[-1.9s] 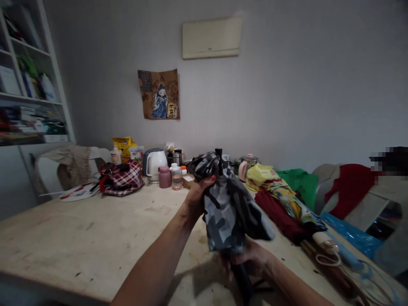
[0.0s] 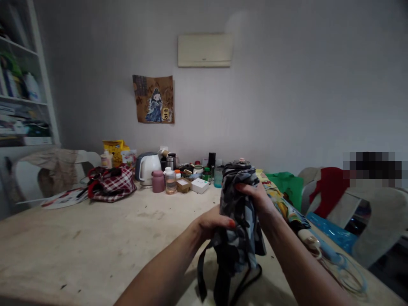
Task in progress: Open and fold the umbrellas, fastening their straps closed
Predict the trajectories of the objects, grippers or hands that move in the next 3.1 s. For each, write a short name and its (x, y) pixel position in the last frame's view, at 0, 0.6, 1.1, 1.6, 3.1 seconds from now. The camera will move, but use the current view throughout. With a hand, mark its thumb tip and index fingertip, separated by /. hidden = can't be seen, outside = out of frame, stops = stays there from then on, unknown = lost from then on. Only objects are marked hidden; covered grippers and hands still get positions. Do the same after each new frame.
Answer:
gray camouflage folding umbrella: (237, 221) (240, 210) (239, 208) (241, 204) (243, 188)
left hand: (237, 228)/(246, 218) (245, 219)/(242, 211) (248, 220)/(246, 211) (246, 222)/(247, 220) (232, 220)/(232, 216)
right hand: (235, 185)/(234, 176) (238, 175)/(239, 168) (236, 173)/(240, 171) (240, 173)/(242, 172) (238, 174)/(244, 171)

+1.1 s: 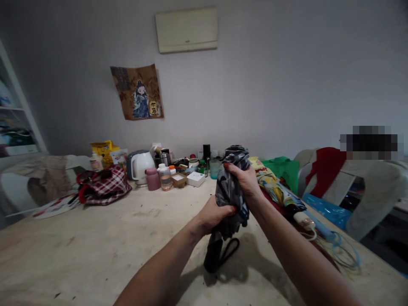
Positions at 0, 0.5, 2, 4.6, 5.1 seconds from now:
gray camouflage folding umbrella: (229, 200) (232, 196) (235, 178) (220, 191) (221, 188)
left hand: (240, 211)/(238, 201) (237, 214)/(240, 211) (226, 211)/(226, 207) (228, 207)/(223, 199) (228, 208)/(223, 187)
right hand: (224, 163)/(229, 161) (229, 163)/(232, 161) (227, 165)/(235, 161) (210, 181)/(217, 177) (211, 178)/(217, 174)

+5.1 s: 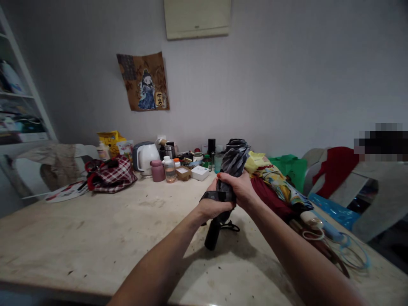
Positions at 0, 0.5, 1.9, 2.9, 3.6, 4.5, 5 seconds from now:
gray camouflage folding umbrella: (228, 183) (238, 192) (224, 194) (226, 186) (207, 185) (207, 189) (209, 186)
right hand: (219, 172)/(225, 168) (235, 162)/(240, 158) (217, 206)/(211, 194) unknown

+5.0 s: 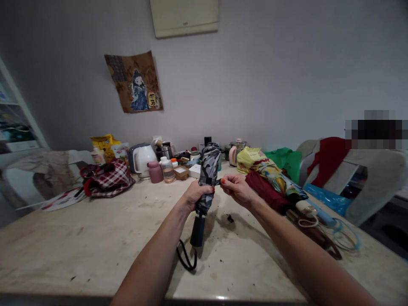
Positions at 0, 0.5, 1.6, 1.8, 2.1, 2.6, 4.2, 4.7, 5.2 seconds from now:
gray camouflage folding umbrella: (207, 183) (208, 182) (212, 183) (214, 184) (208, 184) (205, 174) (222, 195) (255, 202) (255, 202)
left hand: (214, 191)/(211, 189) (214, 190)/(211, 187) (218, 195)/(216, 191) (221, 197)/(217, 188) (215, 184)/(213, 183) (213, 178)/(214, 180) (196, 176)/(195, 177) (217, 220)/(219, 209) (216, 222)/(218, 212)
right hand: (221, 180)/(226, 187) (219, 184)/(222, 193) (214, 187)/(221, 194) (216, 185)/(221, 193) (216, 178)/(216, 182) (210, 199)/(211, 192) (226, 212)/(228, 210) (267, 211)/(266, 203) (280, 225)/(273, 221)

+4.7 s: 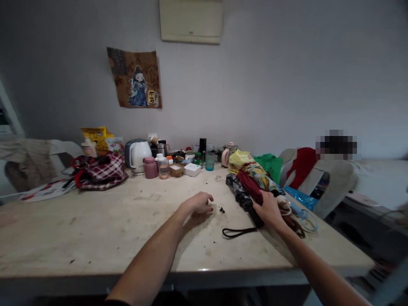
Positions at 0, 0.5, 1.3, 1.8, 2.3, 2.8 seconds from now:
yellow and blue patterned folding umbrella: (261, 178) (261, 178) (261, 178) (261, 178) (243, 173) (222, 166)
left hand: (211, 211)/(212, 202) (210, 212)/(211, 205) (210, 212)/(211, 206) (211, 212)/(212, 209) (212, 208)/(212, 204) (214, 164)/(211, 167)
right hand: (253, 203)/(252, 197) (262, 214)/(257, 212) (264, 212)/(259, 209) (271, 195)/(276, 195) unknown

